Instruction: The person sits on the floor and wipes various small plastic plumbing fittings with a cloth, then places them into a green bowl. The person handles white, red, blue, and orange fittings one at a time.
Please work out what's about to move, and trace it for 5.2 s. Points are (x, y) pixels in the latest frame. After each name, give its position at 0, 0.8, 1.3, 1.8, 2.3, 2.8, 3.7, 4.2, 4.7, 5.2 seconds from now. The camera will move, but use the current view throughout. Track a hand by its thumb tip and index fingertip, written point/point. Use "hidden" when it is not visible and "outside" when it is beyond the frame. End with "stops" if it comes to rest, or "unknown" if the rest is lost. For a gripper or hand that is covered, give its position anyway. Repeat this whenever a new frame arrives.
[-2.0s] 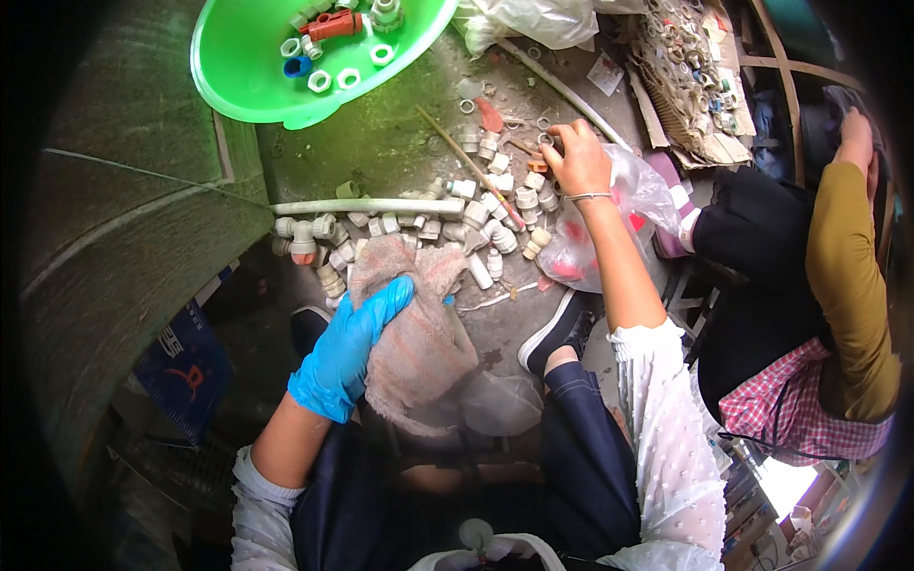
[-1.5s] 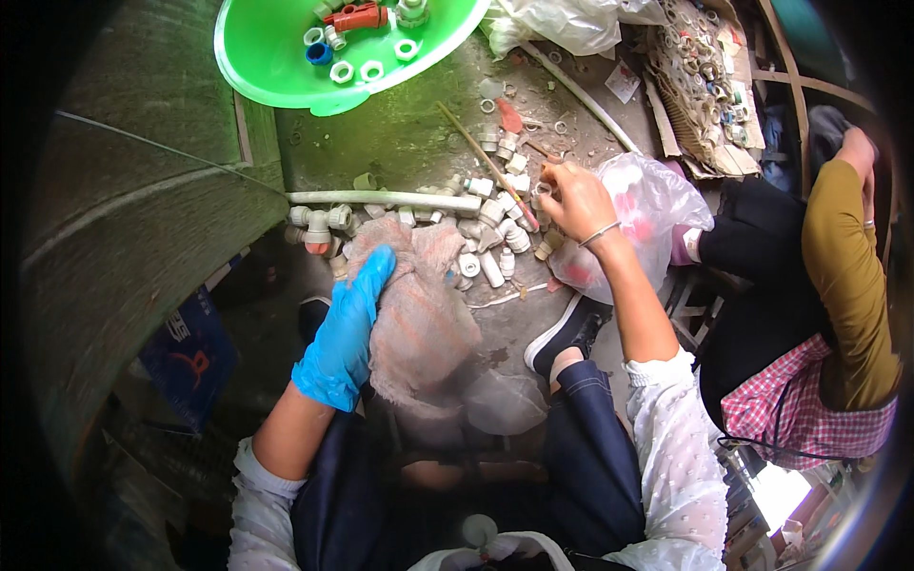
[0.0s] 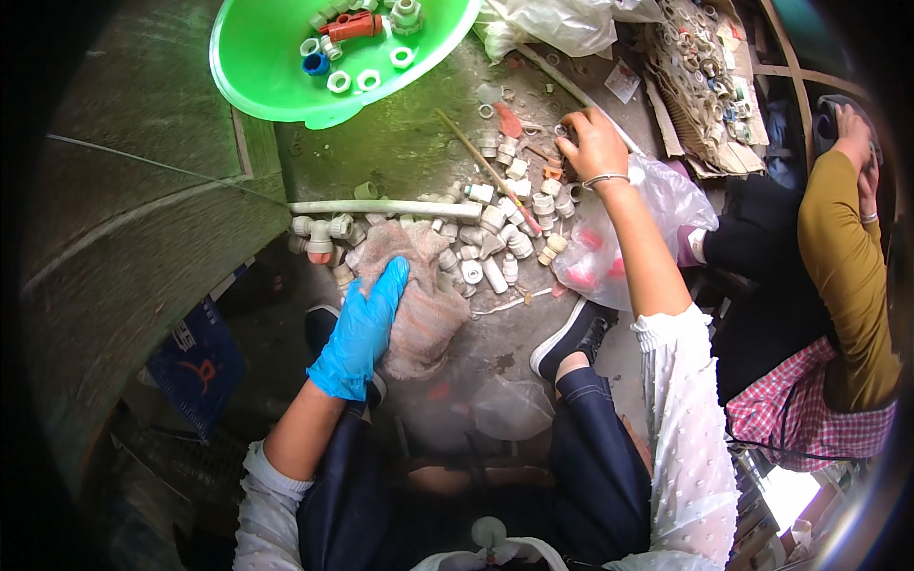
pinkish-grey cloth: (418, 297) (419, 296) (417, 298) (414, 300) (411, 291) (413, 282) (413, 259) (413, 246) (422, 292) (430, 287)
small white plastic ring: (560, 130) (551, 129) (545, 129) (547, 133) (533, 191) (501, 193) (516, 210) (475, 251) (417, 70) (351, 53)
left hand: (395, 272)/(406, 257) (394, 270)/(407, 262) (391, 270)/(400, 259) (389, 273)/(399, 259) (393, 267)/(406, 253) (413, 290)/(407, 260) (427, 284)/(407, 236) (414, 264)/(408, 230) (413, 273)/(400, 249) (425, 277)/(415, 252)
right hand: (564, 137)/(569, 126) (511, 36)/(505, 11) (541, 135)/(542, 125) (554, 139)/(548, 137) (555, 184)/(529, 193) (517, 201)/(505, 188) (528, 213)/(496, 206) (487, 248)/(472, 256) (439, 77)/(451, 71) (496, 118)/(495, 112)

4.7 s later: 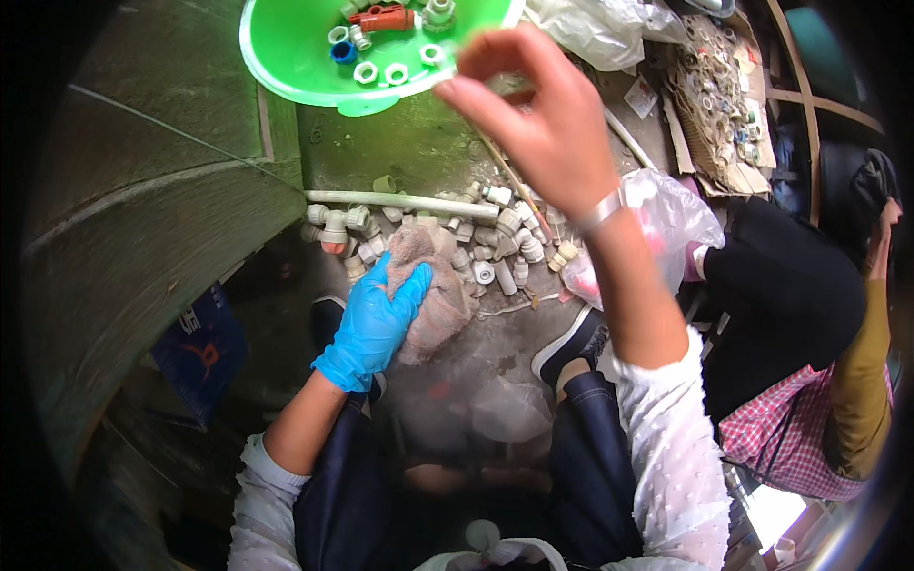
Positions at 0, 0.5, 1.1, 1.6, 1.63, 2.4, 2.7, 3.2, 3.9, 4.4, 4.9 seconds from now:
pinkish-grey cloth: (433, 290) (441, 285) (437, 284) (402, 266) (405, 264) (413, 288) (413, 290) (420, 288) (521, 284) (498, 249) (484, 327)
small white plastic ring: (446, 71) (376, 47) stops
thin white plastic ring: (504, 116) (504, 116) (503, 117) (465, 172) (450, 190) hidden hidden hidden hidden hidden hidden
white plastic hex nut: hidden hidden hidden (586, 201) (586, 201) (586, 201) (586, 201) (586, 203) (565, 237) (541, 274) (521, 305)
left hand: (426, 271)/(413, 245) (437, 275)/(428, 249) (434, 277)/(424, 247) (380, 259)/(397, 250) (381, 257)/(401, 250) (390, 260)/(390, 241) (389, 263)/(387, 241) (396, 265)/(396, 243) (510, 307)/(520, 279) (502, 281)/(508, 255) (481, 260)/(493, 253)
right hand: (474, 82)/(483, 77) (514, 123)/(514, 117) (508, 123)/(510, 121) (458, 170)/(456, 171) (444, 191)/(440, 190) (614, 63)/(607, 60) (606, 178)/(608, 176) (592, 207)/(595, 196) (515, 303)/(509, 286) (545, 278)/(542, 263) (532, 298)/(535, 286)

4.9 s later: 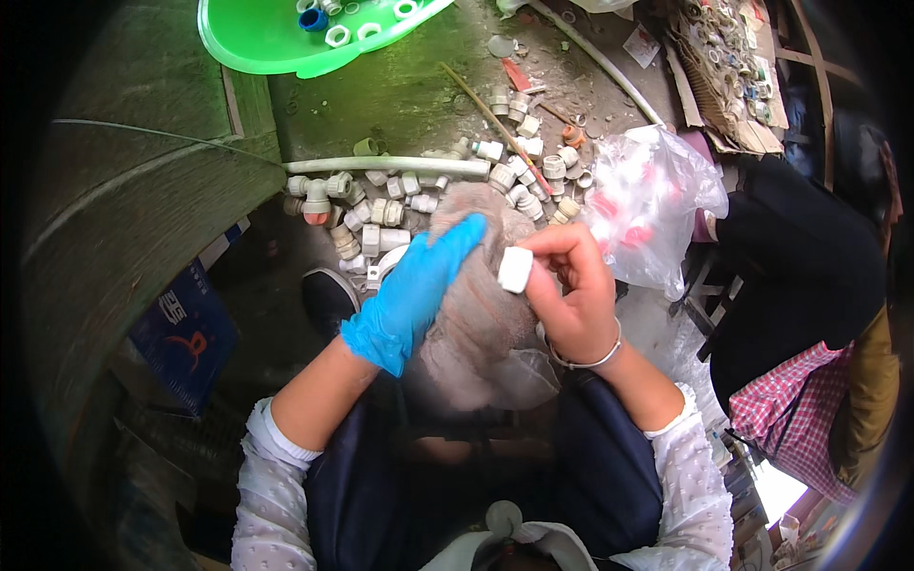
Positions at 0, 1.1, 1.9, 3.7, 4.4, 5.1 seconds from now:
pinkish-grey cloth: (476, 293) (505, 251) (440, 297) (416, 274) (414, 263) (421, 301)
white plastic hex nut: (514, 268) (555, 238) (341, 50) (354, 22) stops
orange plastic plug: (573, 136) (573, 136) (573, 136) (573, 136) (527, 163) (432, 248)
white straight pipe connector: hidden hidden hidden (571, 121) (539, 116) (539, 116)
flat red plastic scrap: (516, 74) (516, 74) (516, 74) (583, 101) (571, 101) (571, 101)
left hand: (467, 220)/(484, 212) (489, 302)/(499, 226) (423, 225)/(445, 216) (387, 224)/(405, 206) (384, 222)/(402, 204) (415, 232)/(446, 237)
right hand: (525, 260)/(528, 246) (554, 232)/(564, 290) (355, 110)/(359, 102) (594, 123)/(603, 115) (540, 176)/(536, 160) (445, 271)/(428, 222)

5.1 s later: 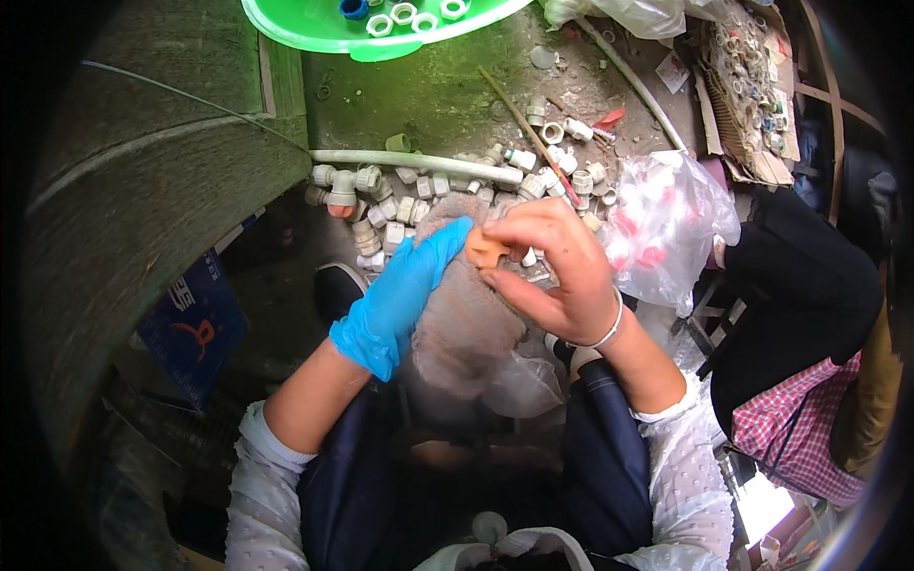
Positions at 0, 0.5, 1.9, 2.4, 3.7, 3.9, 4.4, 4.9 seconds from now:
pinkish-grey cloth: (464, 303) (446, 257) (460, 266) (431, 264) (430, 267) (450, 268) (469, 255) (498, 273)
orange plastic plug: (484, 248) (525, 214) (515, 233) (505, 225) outside stops
short white threaded fitting: (607, 197) (607, 197) (607, 197) (607, 197) (607, 197) (607, 197) (603, 214) (521, 268)
left hand: (465, 231)/(493, 239) (394, 197)/(446, 186) (463, 276)/(456, 224) (447, 283)/(440, 224) (394, 227)/(400, 202) (426, 231)/(431, 207) (459, 225)/(466, 194) (506, 242)/(516, 226)
right hand: (496, 273)/(495, 220) (530, 241)/(529, 186) (512, 259)/(488, 207) (505, 269)/(510, 208) (593, 211)/(600, 187) (616, 213)/(628, 192) (621, 223)/(602, 207) (532, 291)/(542, 247)

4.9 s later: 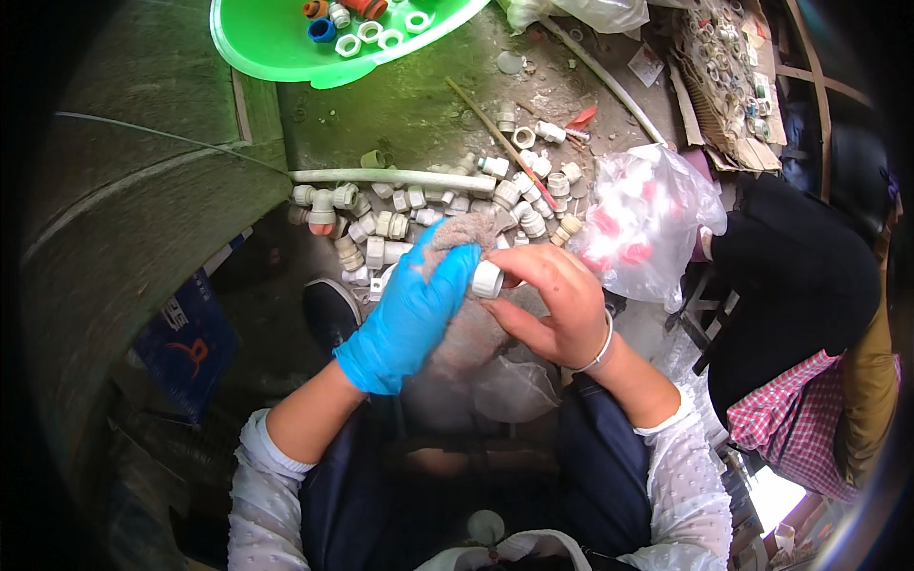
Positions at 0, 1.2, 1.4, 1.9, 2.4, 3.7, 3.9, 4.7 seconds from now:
pinkish-grey cloth: (464, 285) (430, 303) (439, 287) (401, 262) (412, 265) (422, 267) (448, 249) (383, 265)
small translucent plastic piece: hidden (589, 130) (523, 213) (557, 192) (558, 190) (529, 241) (524, 250) (363, 27)
red-tipped wooden stick: (504, 144) (504, 144) (504, 144) (504, 144) (504, 144) (564, 134) (553, 129) hidden
left hand: (469, 255)/(482, 237) (401, 232)/(435, 225) (422, 237)/(439, 217) (375, 226)/(367, 195) (393, 226)/(394, 194) (418, 246)/(421, 212) (457, 268)/(457, 226) (307, 206)/(321, 189)
right hand: (497, 303)/(500, 259) (592, 144)/(594, 141) (532, 216)/(537, 207) (569, 206)/(560, 204) (564, 205)/(561, 196) (569, 196)/(566, 207) (534, 222)/(534, 238) outside

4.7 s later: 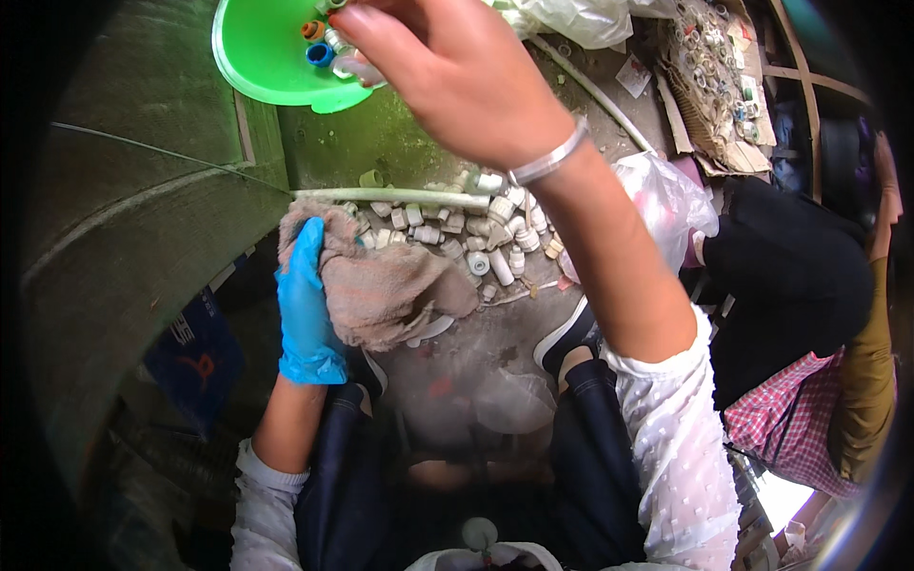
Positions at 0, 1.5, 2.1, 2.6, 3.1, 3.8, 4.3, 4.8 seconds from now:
pinkish-grey cloth: (383, 283) (396, 290) (406, 293) (412, 277) (435, 287) (437, 275) (430, 267) (396, 262)
white straight pipe connector: hidden hidden (541, 148) (543, 208) (447, 282) (455, 228) (472, 252) (437, 215)
left hand: (310, 228)/(323, 211) (355, 240)/(362, 226) (371, 243)/(390, 236) (358, 232)/(398, 220) (427, 258)/(437, 233) (415, 251)/(439, 225) (439, 285)/(430, 244) (379, 240)/(400, 206)
right hand: (376, 29)/(374, 25) (501, 115)/(505, 108) (556, 151)/(557, 139) (548, 221)/(542, 208) (449, 296)/(450, 275) (479, 250)/(473, 214) (474, 232)/(462, 238) (447, 242)/(428, 191)

